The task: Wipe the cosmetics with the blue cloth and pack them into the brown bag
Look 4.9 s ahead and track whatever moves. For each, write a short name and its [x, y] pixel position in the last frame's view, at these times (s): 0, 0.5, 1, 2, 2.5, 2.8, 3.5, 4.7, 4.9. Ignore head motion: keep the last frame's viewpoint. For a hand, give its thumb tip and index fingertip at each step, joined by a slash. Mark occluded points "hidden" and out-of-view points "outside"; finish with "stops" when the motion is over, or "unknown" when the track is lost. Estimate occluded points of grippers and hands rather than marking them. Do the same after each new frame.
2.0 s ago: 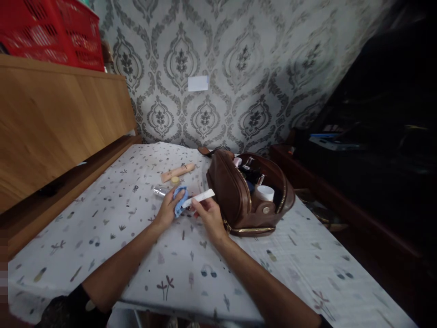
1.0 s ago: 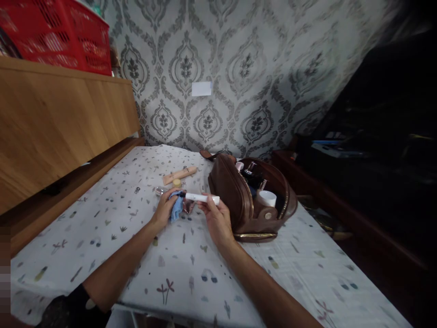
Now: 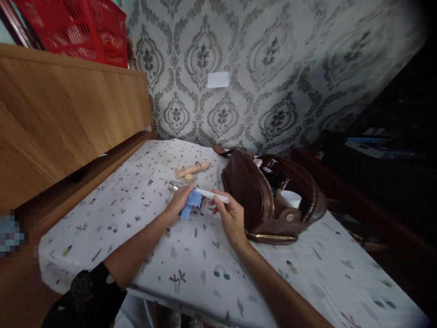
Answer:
white tube with black cap: [211, 196] [214, 193] [213, 195] [203, 201] [204, 201] [203, 204] [202, 201] stops
left hand: [196, 181]/[195, 196] [201, 191]/[201, 182] [197, 185]/[195, 187] [194, 183]/[193, 184] [192, 181]/[193, 187] stops
right hand: [214, 196]/[211, 192] [217, 193]/[216, 193] [216, 194]/[215, 195] [199, 204]/[205, 207] [200, 206]/[206, 205] [200, 204]/[205, 214] [201, 205]/[201, 205] [207, 200]/[203, 210] [201, 204]/[202, 203]

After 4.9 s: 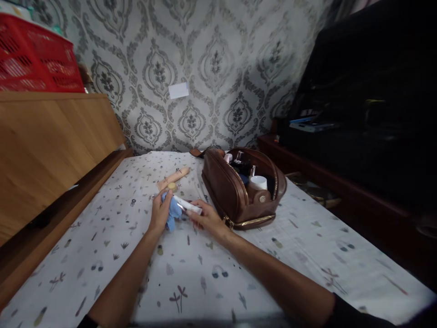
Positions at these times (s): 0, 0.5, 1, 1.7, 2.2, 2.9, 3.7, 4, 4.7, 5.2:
white tube with black cap: [187, 206] [183, 207] [187, 207] [187, 203] [189, 207] [189, 207] [190, 217] stops
left hand: [172, 189]/[174, 196] [175, 189]/[175, 193] [177, 190]/[176, 197] [188, 199]/[183, 199] [188, 199]/[187, 197] [189, 202]/[185, 197] [184, 198]/[183, 196] [184, 198]/[181, 197] [184, 196]/[183, 197] [181, 193]/[182, 194]
right hand: [185, 211]/[187, 209] [185, 212]/[188, 219] [187, 209]/[186, 210] [187, 208]/[186, 209] [185, 211]/[187, 213] [185, 213]/[189, 213] [183, 216]/[186, 216] [184, 215]/[189, 215] [183, 217]/[188, 215] [187, 214]/[186, 217]

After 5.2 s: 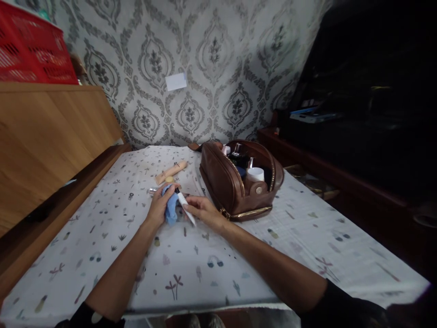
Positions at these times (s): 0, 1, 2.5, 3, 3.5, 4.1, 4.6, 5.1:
blue cloth: [171, 207] hidden [218, 159] [220, 157] [220, 158] [220, 159] [209, 173] [200, 200]
white tube with black cap: [185, 205] [206, 190] [271, 121] [234, 131] [221, 145] hidden hidden hidden
right hand: [183, 206]/[182, 209] [201, 194]/[202, 196] [270, 115]/[266, 120] [235, 132]/[236, 127] [224, 146]/[221, 147] [226, 139]/[227, 138] [261, 138]/[261, 138] unknown

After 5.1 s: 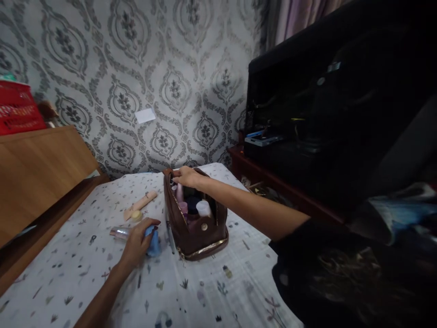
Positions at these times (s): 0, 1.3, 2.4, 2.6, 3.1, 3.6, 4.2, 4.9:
blue cloth: [153, 241] [164, 207] [136, 210] [135, 227] [135, 235] [131, 264] [122, 269] [168, 184]
small yellow jar: [137, 216] hidden hidden hidden hidden [137, 246] [131, 266] [128, 274]
left hand: [152, 231]/[160, 226] [160, 203]/[176, 188] [133, 202]/[142, 191] [133, 215]/[138, 208] [142, 219]/[144, 212] [138, 244]/[143, 239] [130, 242]/[134, 255] [176, 177]/[184, 179]

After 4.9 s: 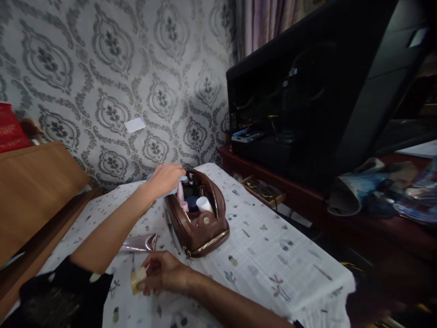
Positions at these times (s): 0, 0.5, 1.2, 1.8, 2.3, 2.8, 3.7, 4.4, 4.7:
blue cloth: [167, 187] [175, 193] [174, 194] [172, 193] [171, 192] [159, 190] [143, 256] [150, 246] [149, 241]
small yellow jar: [139, 279] [136, 287] [133, 291] [132, 292] [134, 288] [139, 278] [145, 254] [149, 251] [150, 250]
left hand: [174, 178]/[182, 180] [186, 192]/[185, 189] [188, 192]/[181, 190] [180, 188]/[182, 192] [179, 186]/[179, 188] [170, 170]/[172, 171] [141, 232]/[150, 232] [151, 242]/[153, 231] [147, 240]/[152, 232]
right hand: [136, 294]/[143, 271] [133, 300]/[138, 276] [130, 294]/[135, 279] [130, 297]/[135, 280] [133, 311]/[137, 278] [136, 298]/[142, 269] [141, 262]/[149, 249] [148, 247]/[151, 246] [147, 248]/[151, 245]

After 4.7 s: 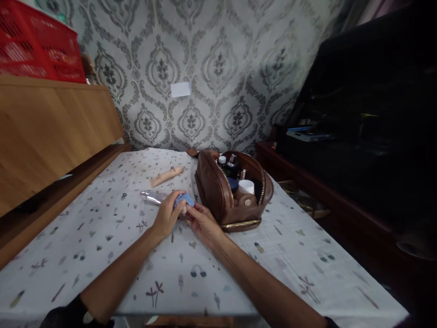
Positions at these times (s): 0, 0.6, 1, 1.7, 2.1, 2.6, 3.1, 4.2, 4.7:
blue cloth: [184, 200] [174, 205] [171, 210] [174, 213] stops
left hand: [184, 199]/[186, 194] [178, 193]/[171, 205] [178, 199]/[178, 201] [185, 201]/[188, 201] [184, 201]/[191, 197] [184, 201]/[182, 202] [183, 199]/[183, 200] [182, 203]/[181, 201] [181, 201]/[179, 203]

